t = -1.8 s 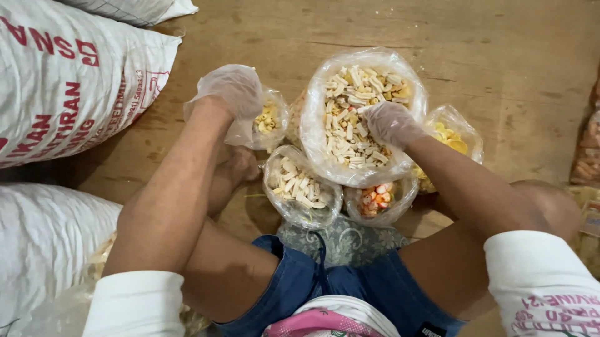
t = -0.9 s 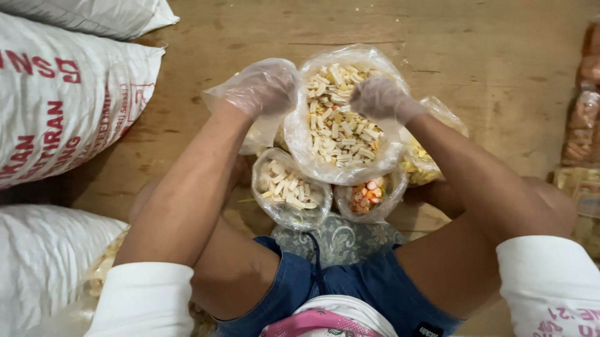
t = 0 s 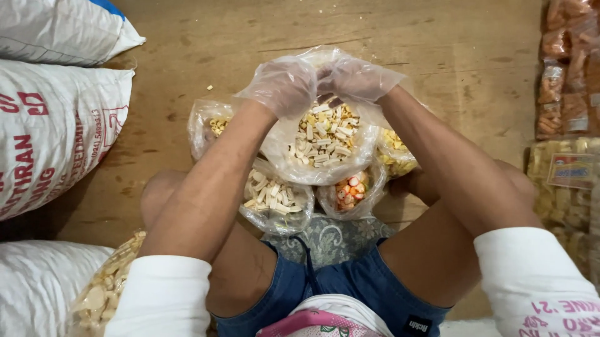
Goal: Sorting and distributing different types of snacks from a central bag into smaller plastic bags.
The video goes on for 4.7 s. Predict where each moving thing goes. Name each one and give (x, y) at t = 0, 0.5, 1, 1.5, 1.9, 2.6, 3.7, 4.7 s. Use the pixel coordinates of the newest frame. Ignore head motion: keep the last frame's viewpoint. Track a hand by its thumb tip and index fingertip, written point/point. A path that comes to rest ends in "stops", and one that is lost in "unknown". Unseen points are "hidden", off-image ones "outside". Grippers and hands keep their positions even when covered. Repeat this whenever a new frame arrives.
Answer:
left hand: (308, 83)/(294, 99) (247, 105)/(245, 97) (236, 108)/(234, 103) (258, 106)/(256, 104) (323, 99)/(292, 101) (244, 91)/(249, 101) (228, 105)/(229, 106) (263, 104)/(260, 98)
right hand: (312, 87)/(306, 87) (338, 103)/(343, 109) (336, 106)/(346, 114) (342, 96)/(354, 97) (305, 95)/(301, 93) (356, 99)/(360, 108) (351, 122)/(343, 112) (349, 111)/(351, 120)

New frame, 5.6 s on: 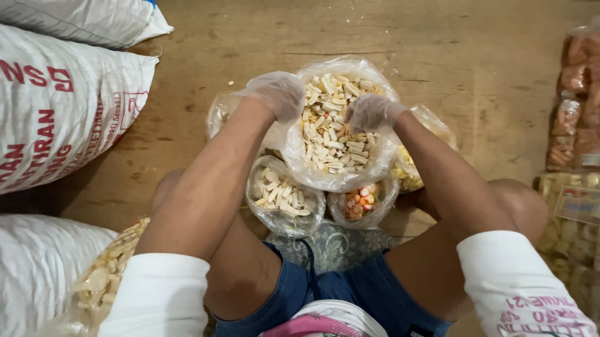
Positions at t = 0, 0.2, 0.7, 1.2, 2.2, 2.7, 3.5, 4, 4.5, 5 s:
left hand: (298, 109)/(292, 98) (318, 106)/(313, 101) (347, 104)/(332, 97) (317, 87)/(304, 97) (267, 97)/(265, 105) (340, 107)/(339, 80) (281, 110)/(271, 102) (255, 111)/(246, 104) (262, 111)/(253, 106) (272, 110)/(263, 105)
right hand: (353, 138)/(349, 128) (336, 124)/(332, 119) (341, 95)/(343, 92) (336, 96)/(336, 95) (368, 112)/(373, 108) (347, 91)/(347, 90) (372, 108)/(377, 119) (370, 126)/(373, 127) (369, 123)/(373, 125) (367, 134)/(374, 131)

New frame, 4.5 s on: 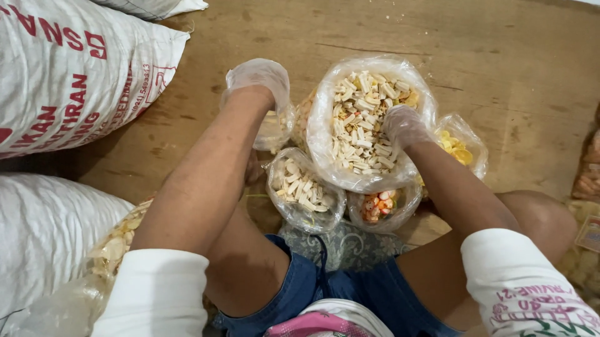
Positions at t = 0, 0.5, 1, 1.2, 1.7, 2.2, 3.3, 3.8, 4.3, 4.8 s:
yellow ring-shaped snack piece: hidden hidden hidden hidden hidden hidden (417, 69) (415, 69) (402, 72) (404, 80)
left hand: (288, 101)/(280, 94) (299, 100)/(290, 95) (317, 98)/(308, 93) (321, 99)/(311, 93) (334, 100)/(328, 105) (363, 91)/(348, 99) (278, 84)/(276, 87) (271, 84)/(269, 88) (374, 83)/(347, 86) (413, 88)/(414, 49)
right hand: (394, 125)/(397, 127) (390, 135)/(397, 133) (385, 138)/(394, 132) (392, 139)/(397, 131) (372, 104)/(374, 102) (377, 94)/(377, 89) (402, 45)/(402, 53) (398, 47)/(402, 52) (388, 51)/(391, 55) (388, 55)/(390, 62)

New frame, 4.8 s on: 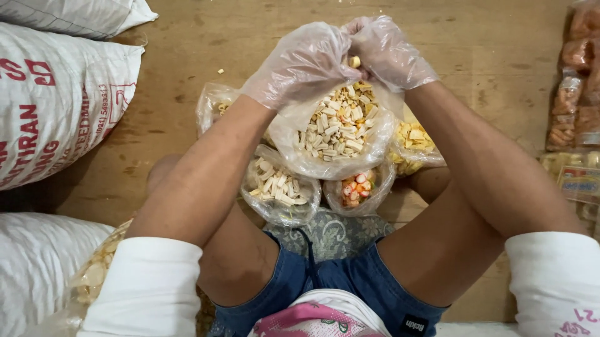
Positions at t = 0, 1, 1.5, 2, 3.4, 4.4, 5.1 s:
left hand: (362, 68)/(359, 29) (237, 75)/(237, 78) (223, 78)/(221, 82) (299, 66)/(283, 75) (249, 74)/(252, 87) (264, 102)/(250, 106) (304, 130)/(291, 130)
right hand: (334, 38)/(338, 45) (353, 67)/(349, 81) (343, 65)/(341, 65) (340, 40)/(341, 59) (354, 114)/(338, 113) (341, 99)/(351, 113) (326, 79)/(321, 86)

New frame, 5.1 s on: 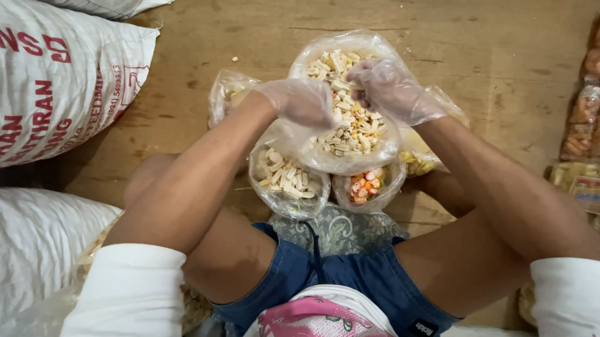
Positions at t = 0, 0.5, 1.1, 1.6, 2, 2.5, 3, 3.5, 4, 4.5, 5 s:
left hand: (323, 125)/(310, 124) (298, 168)/(298, 148) (319, 146)/(313, 142) (342, 118)/(306, 117) (296, 162)/(291, 146) (307, 155)/(306, 139) (321, 132)/(307, 132) (300, 153)/(299, 150) (324, 145)/(318, 139) (332, 127)/(316, 126) (306, 159)/(302, 146)
right hand: (349, 75)/(344, 82) (342, 85)/(346, 80) (339, 97)/(343, 85) (340, 107)/(339, 99) (365, 138)/(371, 141) (361, 129)/(369, 133) (343, 105)/(349, 112) (347, 123)/(350, 126) (340, 116)/(348, 117) (324, 114)/(327, 112) (340, 103)/(343, 104)

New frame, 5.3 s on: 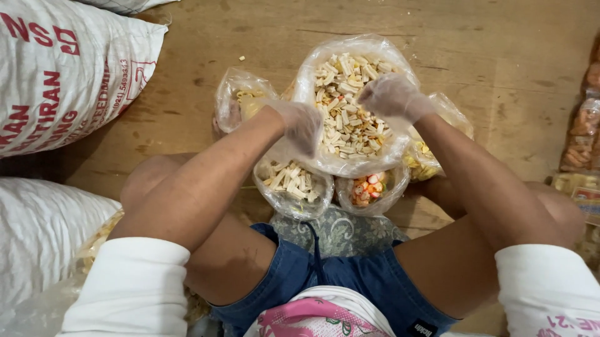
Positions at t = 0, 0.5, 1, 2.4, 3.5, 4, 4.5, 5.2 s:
left hand: (298, 148)/(301, 141) (300, 118)/(308, 128) (306, 124)/(300, 128) (387, 90)/(358, 102) (319, 85)/(319, 98) (334, 109)/(331, 106) (335, 102)/(330, 99) (328, 125)/(327, 114)
right hand: (365, 105)/(367, 110) (379, 129)/(389, 133) (375, 127)/(384, 134) (393, 96)/(392, 86) (423, 86)/(411, 93) (390, 105)/(397, 106) (405, 104)/(406, 102) (451, 130)/(461, 127)

